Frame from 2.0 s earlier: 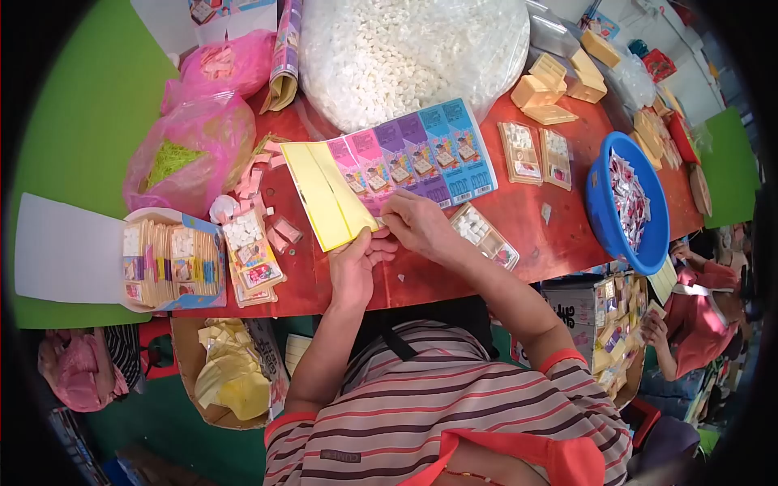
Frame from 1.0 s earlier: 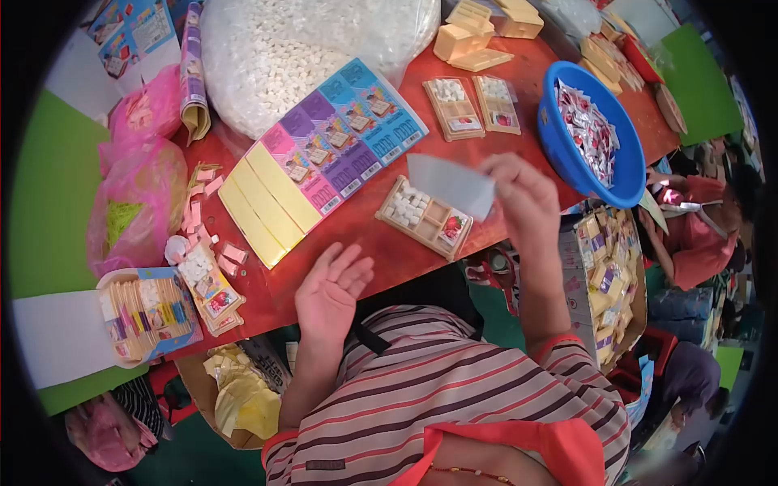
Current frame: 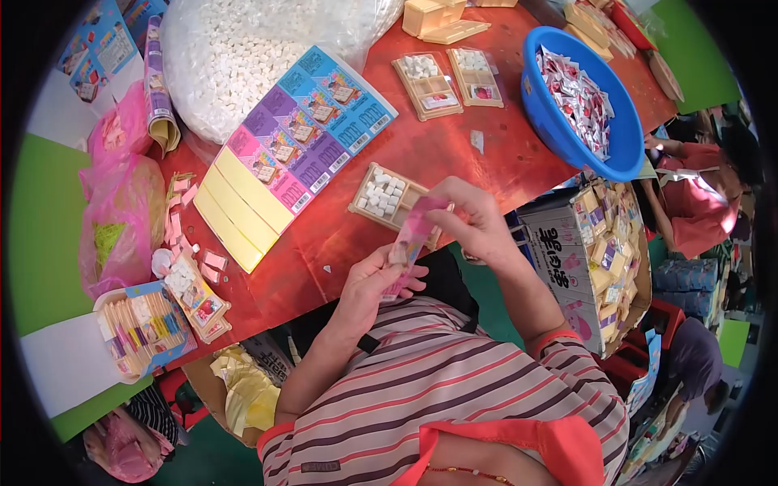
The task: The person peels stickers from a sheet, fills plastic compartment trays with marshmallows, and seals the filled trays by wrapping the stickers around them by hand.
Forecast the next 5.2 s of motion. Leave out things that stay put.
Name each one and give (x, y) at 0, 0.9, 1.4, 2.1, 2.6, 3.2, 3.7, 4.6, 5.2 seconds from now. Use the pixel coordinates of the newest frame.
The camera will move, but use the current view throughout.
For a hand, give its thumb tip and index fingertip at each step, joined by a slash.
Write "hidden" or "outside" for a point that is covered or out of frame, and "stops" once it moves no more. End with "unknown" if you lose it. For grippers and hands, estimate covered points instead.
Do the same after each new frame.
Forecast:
pink sticker strip: (411, 243) (410, 216) (408, 219) (406, 211) (416, 212) (429, 214) (446, 238) (419, 232) (397, 249)
beige compartment tray with marshmallows: (399, 204) (399, 204) (399, 204) (399, 204) (399, 204) (414, 222) (428, 235) (423, 217) (406, 232)
left hand: (396, 262)/(410, 247) (387, 241)/(394, 249) (391, 241)/(385, 246) (397, 239)/(382, 202) unknown
right hand: (430, 223)/(424, 212) (431, 182)/(433, 178) (427, 181)/(432, 175) (422, 182)/(427, 175) (441, 191)/(444, 174) (445, 225)/(456, 221) (461, 249)/(457, 239) (445, 244)/(434, 230) (454, 244)/(445, 238)

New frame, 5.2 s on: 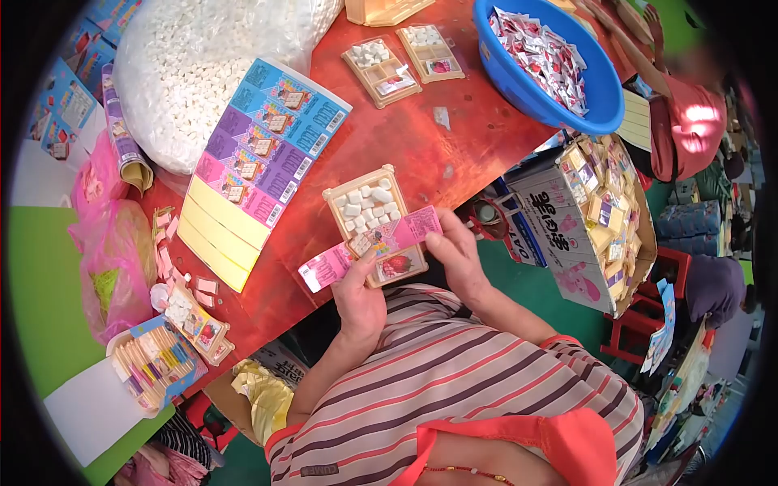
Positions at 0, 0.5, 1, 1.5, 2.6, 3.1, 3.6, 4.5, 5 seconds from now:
pink sticker strip: (371, 245) (367, 259) (368, 264) (367, 266) (372, 266) (377, 259) (386, 267) (387, 282) (389, 259)
beige compartment tray with marshmallows: (376, 227) (384, 237) (380, 246) (379, 246) (386, 243) (390, 240) (389, 250) (382, 263) (394, 246)
right hand: (426, 232)/(417, 226) (408, 244)/(394, 240) (403, 251)/(400, 259) (398, 250)/(385, 240) (405, 258)/(404, 261) (407, 243)/(398, 239) (411, 258)/(390, 241) (400, 272)/(381, 259) (412, 251)/(393, 234)

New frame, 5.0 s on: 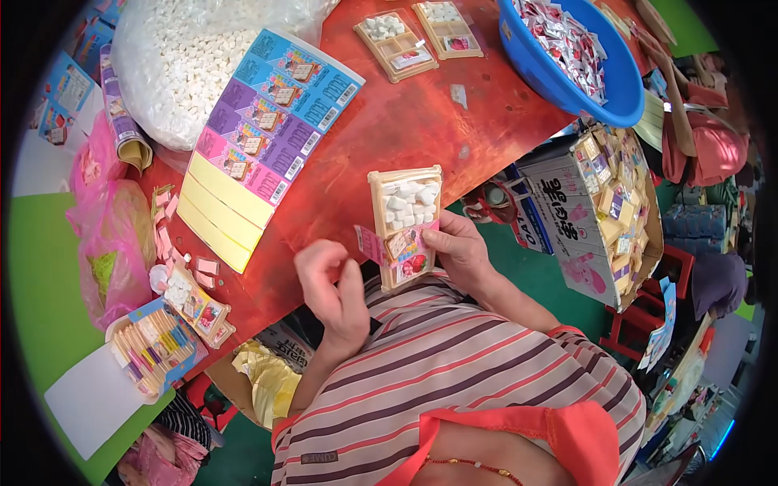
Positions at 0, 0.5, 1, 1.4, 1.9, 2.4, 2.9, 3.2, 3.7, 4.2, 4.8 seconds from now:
pink sticker strip: (401, 242) (401, 244) (403, 250) (408, 247) (418, 249) (428, 256) (413, 256) (410, 256) (388, 245) (378, 239) (380, 242)
beige compartment tray with marshmallows: (407, 228) (406, 223) (401, 270) (409, 269) (398, 275) (410, 285) (417, 280) (409, 278) (415, 251) (390, 253) (381, 242)
left hand: (345, 263)/(340, 247) (393, 250)/(390, 235) (404, 271)/(393, 248) (406, 271)/(396, 249) (413, 281)/(407, 253) (424, 287)/(420, 262) (423, 282)/(422, 256) (410, 278)/(400, 262) (377, 261)/(355, 226) (340, 239)/(368, 216) (359, 242)/(356, 213)
right hand: (426, 234)/(406, 215) (420, 237)/(406, 218) (422, 263)/(422, 244) (414, 268)/(420, 223) (406, 267)/(422, 212) (400, 282)/(427, 215) (404, 282)/(424, 208) (413, 272)/(430, 211) (416, 260)/(416, 242) (403, 251)/(402, 231) (389, 235)/(386, 219)

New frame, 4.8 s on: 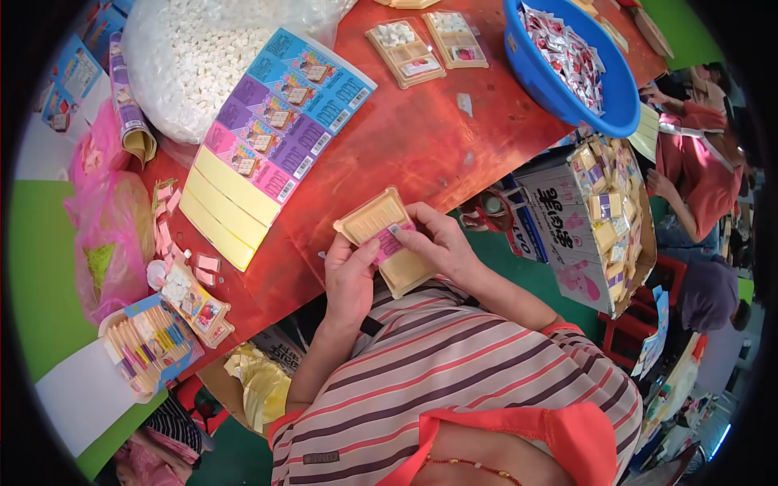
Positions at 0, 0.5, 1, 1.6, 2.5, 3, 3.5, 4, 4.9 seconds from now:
pink sticker strip: (388, 242) (388, 237) (381, 232) (312, 254) (224, 284) (224, 298) (237, 272) (218, 265) (213, 244)
beige compartment tray with marshmallows: (389, 242) (390, 239) (381, 236) (383, 206) (222, 281) (221, 292) (232, 265) (214, 258) (212, 242)
left hand: (368, 241)/(365, 213) (376, 243)/(373, 212) (366, 241)/(363, 216) (283, 278)/(288, 237) (195, 350)/(172, 343) (203, 351)/(186, 346) (214, 329)/(192, 320) (199, 320)/(174, 308) (210, 338)/(181, 330)
right hand: (398, 235)/(394, 220) (399, 225)/(398, 227) (396, 238)/(389, 224) (363, 241)/(354, 224) (208, 308)/(187, 287) (203, 334)/(181, 310) (214, 307)/(185, 287) (197, 302)/(172, 280) (295, 160)/(286, 149)

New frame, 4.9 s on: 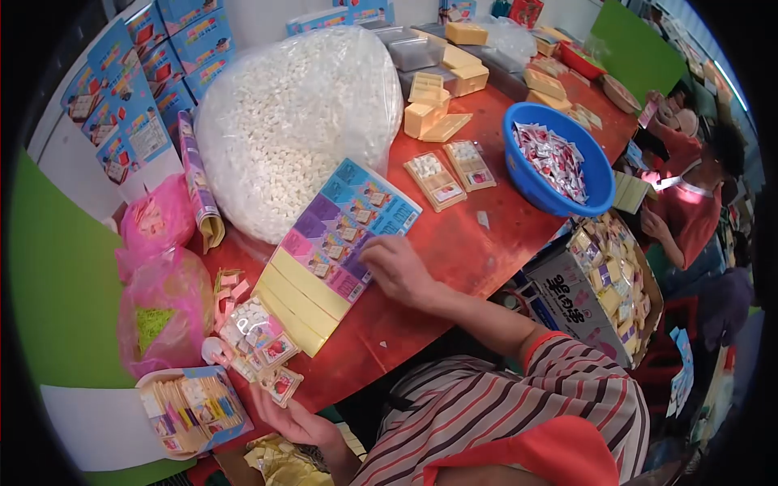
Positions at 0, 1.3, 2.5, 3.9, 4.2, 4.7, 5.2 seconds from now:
beige compartment tray with marshmallows: (435, 181) (423, 180) (462, 283) stops
clear plastic lid: (435, 179) (425, 177) (464, 278) (480, 251) stops
small white marshmallow: hidden hidden hidden hidden (437, 284) (418, 297) (295, 256)
left hand: (286, 403)/(256, 392) (360, 305)/(372, 293) (435, 311)/(436, 292) (442, 291)/(443, 288) (429, 285)/(430, 282) (408, 300)/(410, 293) (286, 264)/(289, 257)
right hand: (370, 265)/(366, 257) (416, 179)/(426, 150) (466, 302)/(459, 260) (462, 282)/(460, 269) (465, 280)/(464, 271) (459, 288)/(459, 280) (450, 287)/(448, 281)

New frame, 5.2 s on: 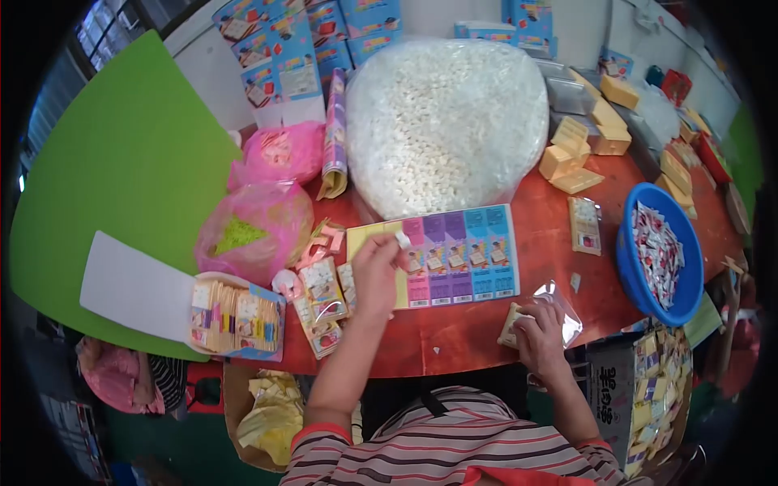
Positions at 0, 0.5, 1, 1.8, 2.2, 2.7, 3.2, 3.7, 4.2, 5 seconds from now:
left hand: (392, 242)/(397, 237) (405, 170)/(408, 154) (500, 345)/(507, 331) (494, 338)/(500, 325) (495, 342)/(503, 330) stops
right hand: (519, 330)/(520, 323) (507, 194)/(500, 172) (535, 330)/(538, 322) (510, 281)/(513, 271) (536, 300)/(537, 288) (531, 341)/(536, 334) (489, 191)/(486, 184) (552, 334)/(557, 315) (535, 327)/(539, 321) (533, 329)/(537, 323)

